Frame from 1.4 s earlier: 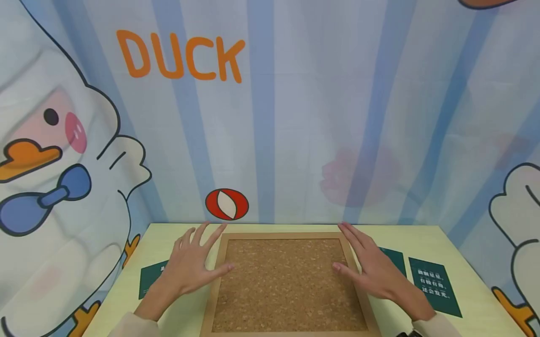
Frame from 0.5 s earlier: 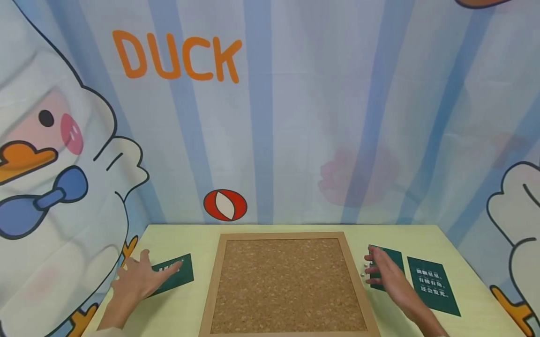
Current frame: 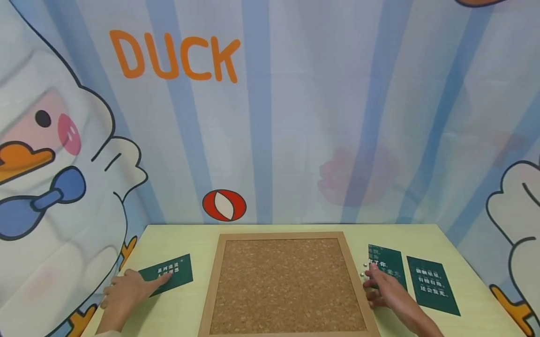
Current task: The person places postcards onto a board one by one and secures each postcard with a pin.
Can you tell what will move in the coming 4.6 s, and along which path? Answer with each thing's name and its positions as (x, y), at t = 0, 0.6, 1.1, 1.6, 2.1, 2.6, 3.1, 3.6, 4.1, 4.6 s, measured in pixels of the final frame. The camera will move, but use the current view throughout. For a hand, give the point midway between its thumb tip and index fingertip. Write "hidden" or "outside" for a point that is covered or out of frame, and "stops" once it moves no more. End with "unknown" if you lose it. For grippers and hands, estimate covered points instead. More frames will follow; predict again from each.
green postcard with two lines of white text: (167, 275) (163, 279) (161, 284) (164, 284) (172, 275) (193, 260) (221, 257) (246, 257) (255, 256) (255, 255)
left hand: (158, 269) (158, 273) (158, 274) (159, 269) (170, 263) (189, 247) (215, 246) (236, 245) (245, 244) (243, 243)
right hand: (358, 259) (351, 275) stops

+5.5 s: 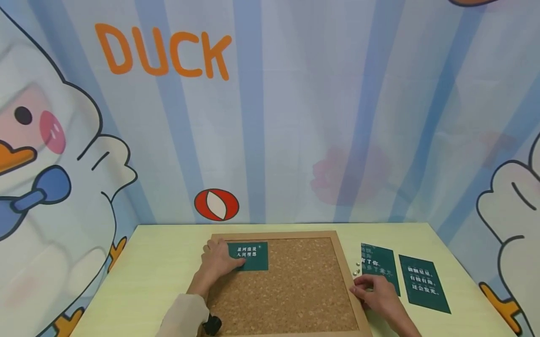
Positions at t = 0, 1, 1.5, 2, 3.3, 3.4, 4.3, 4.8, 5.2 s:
small silver pushpin: (355, 273) (355, 273) (355, 273) (356, 273) (341, 256) (336, 253) (281, 246) (267, 246) (266, 244)
right hand: (345, 278) (345, 277) (347, 273) (349, 265) (329, 249) (323, 247) (278, 241) (266, 243) (264, 241)

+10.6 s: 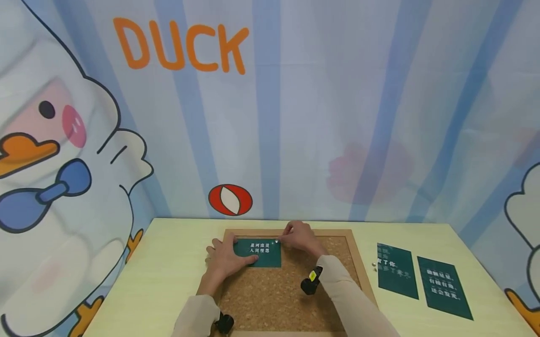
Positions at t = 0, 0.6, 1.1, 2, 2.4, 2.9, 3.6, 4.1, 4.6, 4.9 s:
green postcard with white and faded text: (397, 271) (397, 271) (397, 271) (399, 273) (397, 273) (398, 270) (406, 265) (395, 250) (359, 246) (337, 249)
right hand: (280, 232) (329, 221) (376, 237) (396, 262) (395, 263) (394, 256) (396, 249) (386, 234) (353, 230) (333, 233)

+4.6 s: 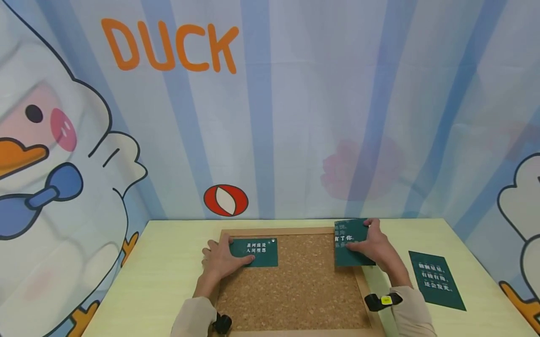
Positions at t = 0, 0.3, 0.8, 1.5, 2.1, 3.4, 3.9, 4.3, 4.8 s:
green postcard with white and faded text: (354, 243) (332, 247) (310, 254) (301, 256) stops
left hand: (244, 242) (244, 242) (244, 242) (244, 242) (244, 242) (243, 242) (244, 242) (242, 241) (256, 245)
right hand: (349, 227) (329, 231) (308, 237) (299, 240) (296, 240) (296, 252) stops

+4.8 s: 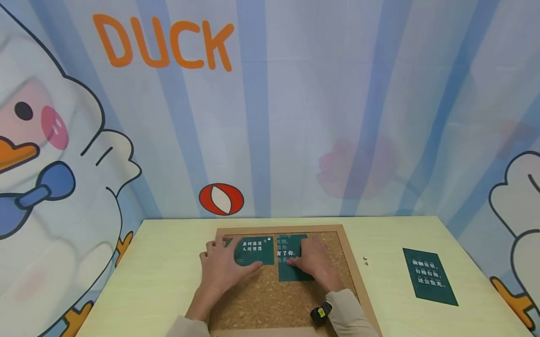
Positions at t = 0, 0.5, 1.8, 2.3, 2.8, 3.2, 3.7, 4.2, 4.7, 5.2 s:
small silver pushpin: (366, 263) (366, 263) (366, 263) (366, 263) hidden hidden hidden (367, 264) (365, 254) (336, 243)
left hand: (252, 244) (285, 280) (289, 298) stops
right hand: (292, 250) (292, 249) (293, 247) (296, 240) (327, 236) (357, 249) (358, 256) (358, 258) (355, 251) (330, 240)

